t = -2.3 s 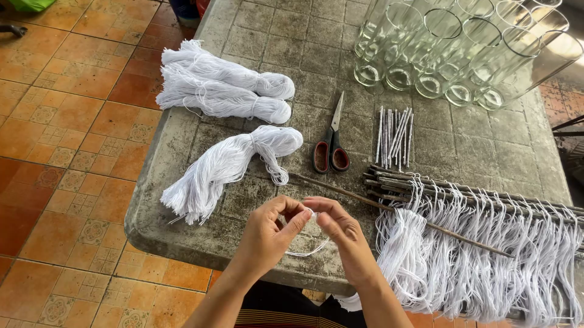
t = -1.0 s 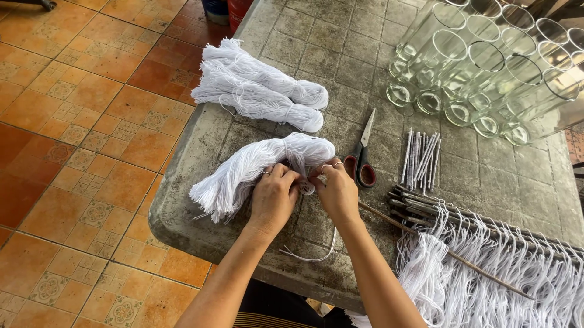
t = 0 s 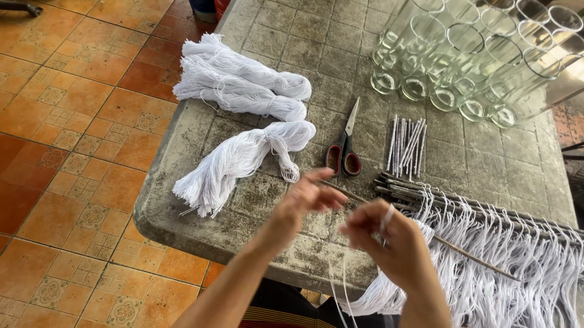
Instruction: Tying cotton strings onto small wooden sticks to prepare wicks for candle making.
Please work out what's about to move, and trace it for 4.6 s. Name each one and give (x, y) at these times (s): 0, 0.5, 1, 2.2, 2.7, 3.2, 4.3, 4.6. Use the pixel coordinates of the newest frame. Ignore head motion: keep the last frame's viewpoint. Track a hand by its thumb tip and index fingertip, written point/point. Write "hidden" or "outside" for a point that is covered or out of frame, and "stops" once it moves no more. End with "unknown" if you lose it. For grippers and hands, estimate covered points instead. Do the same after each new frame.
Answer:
white cotton string: (345, 264) (366, 245) (360, 228) (315, 208) (312, 208) (366, 233) (361, 207) (364, 215)
white cotton string: (330, 260) (335, 213) (328, 208) (353, 205) (357, 205) (332, 198) (322, 208) (331, 228)
left hand: (311, 187)/(328, 176) (270, 213)/(276, 193) (266, 199)/(264, 200) (280, 190)/(280, 186) (291, 208)/(288, 206) (286, 214)/(298, 220) (306, 214)/(307, 211) (332, 241)/(334, 240)
right hand: (354, 237)/(356, 233) (403, 206)/(406, 201) (282, 216)/(288, 206) (294, 213)/(293, 209) (296, 217)/(296, 213) (375, 186)/(374, 191) (329, 215)/(328, 206) (328, 226)/(326, 218)

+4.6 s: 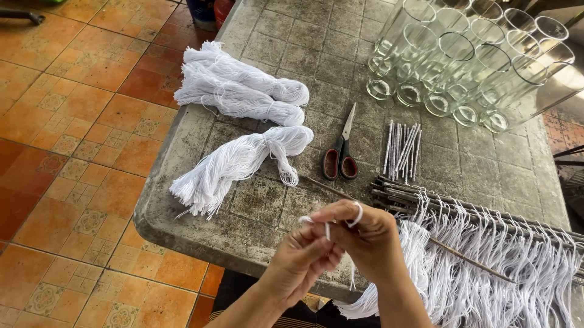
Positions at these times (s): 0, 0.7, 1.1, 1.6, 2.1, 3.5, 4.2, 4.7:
white cotton string: (357, 215) (370, 208) (359, 211) (352, 208) (353, 211) (357, 204) (337, 213) (328, 219)
white cotton string: (326, 229) (342, 221) (335, 227) (330, 226) (326, 218) (323, 222) (330, 219) hidden
left hand: (327, 241)/(329, 241) (345, 236)/(335, 234) (331, 216)/(331, 208) (329, 218)/(328, 219) (311, 208)/(313, 209) (314, 218)/(308, 216) (326, 226)/(325, 222) (321, 233)/(317, 228)
right hand: (324, 227)/(320, 219) (340, 218)/(343, 212) (344, 219)/(340, 217) (341, 210)/(336, 217) (341, 215)/(330, 216) (321, 220)/(325, 224) (347, 196)/(310, 186) (341, 197)/(315, 186)

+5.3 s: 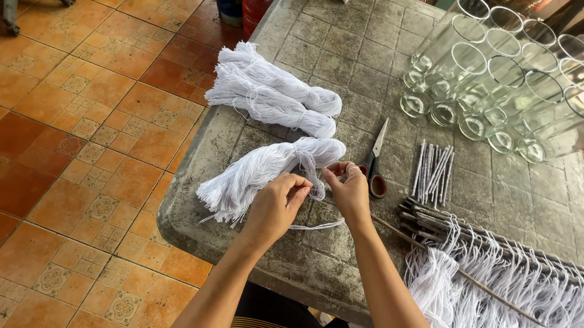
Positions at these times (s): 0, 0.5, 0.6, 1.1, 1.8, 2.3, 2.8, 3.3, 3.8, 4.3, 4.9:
white cotton string: (324, 226) (322, 223) (321, 225) (394, 302) (389, 224) (384, 282) (333, 222) (322, 229) (356, 213) (357, 213) (351, 245)
white cotton string: hidden (325, 174) (325, 173) (366, 318) (327, 235) (317, 227) (300, 237) (294, 247) (323, 237) (324, 234) (333, 233)
left hand: (308, 188)/(310, 189) (306, 171)/(314, 171) (307, 170)/(315, 169) (335, 196)/(348, 195) (275, 208)/(281, 203) (291, 236)/(286, 234) (299, 226)/(297, 225) (257, 247)/(252, 251) (310, 258)/(306, 257) (309, 258)/(301, 254) (315, 249)/(310, 248)
right hand: (322, 173)/(328, 173) (326, 180)/(328, 183) (329, 193)/(331, 193) (374, 266)/(373, 264) (358, 240)/(360, 219) (320, 222)/(322, 224) (306, 231)/(310, 228) (304, 249)/(305, 244) (334, 223)/(341, 222) (334, 224)/(342, 223) (322, 266)/(318, 251)

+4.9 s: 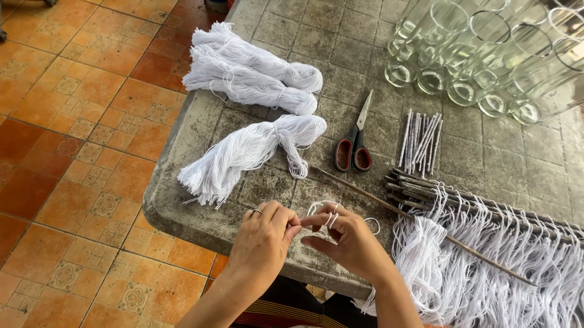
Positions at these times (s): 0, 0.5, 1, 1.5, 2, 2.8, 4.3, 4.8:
white cotton string: (331, 220) (452, 207) (358, 208) (364, 210) (379, 215) (375, 208) (367, 209) (360, 205)
white cotton string: (314, 210) (350, 197) (328, 212) (325, 218) (326, 230) (344, 221) (340, 241) (338, 223)
left hand: (297, 226)/(292, 225) (288, 211)/(297, 216) (320, 215)/(322, 207) (321, 227)/(325, 228) (339, 217)/(335, 210) (343, 215)/(336, 212) (342, 220)/(346, 208) (340, 221)/(334, 217)
right hand: (303, 242)/(299, 228) (413, 189)/(422, 199) (325, 219)/(323, 213) (329, 220)/(328, 211) (342, 227)/(346, 219) (348, 219)/(349, 213) (356, 215)/(346, 218) (347, 207)/(340, 209)

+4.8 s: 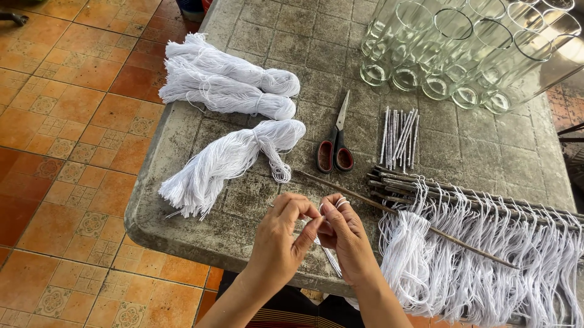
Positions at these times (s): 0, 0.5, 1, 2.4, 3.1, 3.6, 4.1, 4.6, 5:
white cotton string: (340, 203) (344, 212) (354, 213) (330, 210) (316, 219) (344, 210) (332, 217) (338, 214) (328, 219)
white cotton string: (319, 223) (313, 226) (309, 221) (318, 216) (310, 208) (318, 208) (310, 214) (317, 210) (323, 218)
left hand: (320, 221)/(314, 218) (302, 221)/(294, 206) (288, 218)/(285, 206) (320, 225)/(314, 215) (294, 215)/(291, 209) (306, 228)/(304, 220) (295, 214)/(292, 213) (307, 215)/(303, 217) (312, 230)/(308, 228)
right hand: (328, 207)/(321, 209) (327, 217)/(319, 220) (326, 218)/(321, 214) (341, 196)/(306, 183) (333, 200)/(304, 187) (315, 216)/(317, 188) (303, 238)/(299, 198) (317, 223)/(300, 205) (348, 196)/(340, 199)

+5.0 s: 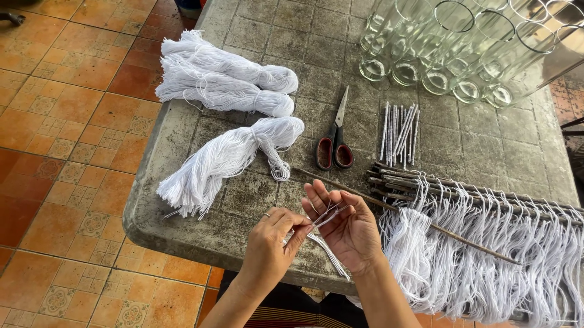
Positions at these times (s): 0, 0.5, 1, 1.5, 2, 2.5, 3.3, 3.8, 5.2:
white cotton string: (327, 218) (317, 210) (286, 205) (272, 203) (362, 238) (432, 194) (319, 204) (328, 216) (333, 226)
white cotton string: hidden hidden hidden (268, 189) (301, 197) (332, 205) (287, 202) (303, 209) (307, 215)
left hand: (310, 229)/(306, 227) (285, 219)/(288, 227) (264, 173)/(267, 172) (252, 171)/(257, 167) (265, 180)/(281, 171) (265, 206)/(275, 193) (263, 209)/(268, 219) (306, 221)/(313, 218) (300, 225)/(301, 220)
right hand: (346, 194)/(338, 198) (382, 181)/(369, 171) (279, 154)/(290, 153) (279, 210)/(286, 211) (329, 264)/(330, 262) (405, 200)/(412, 204) (300, 203)/(296, 218) (308, 220)/(303, 221) (313, 226)/(312, 233)

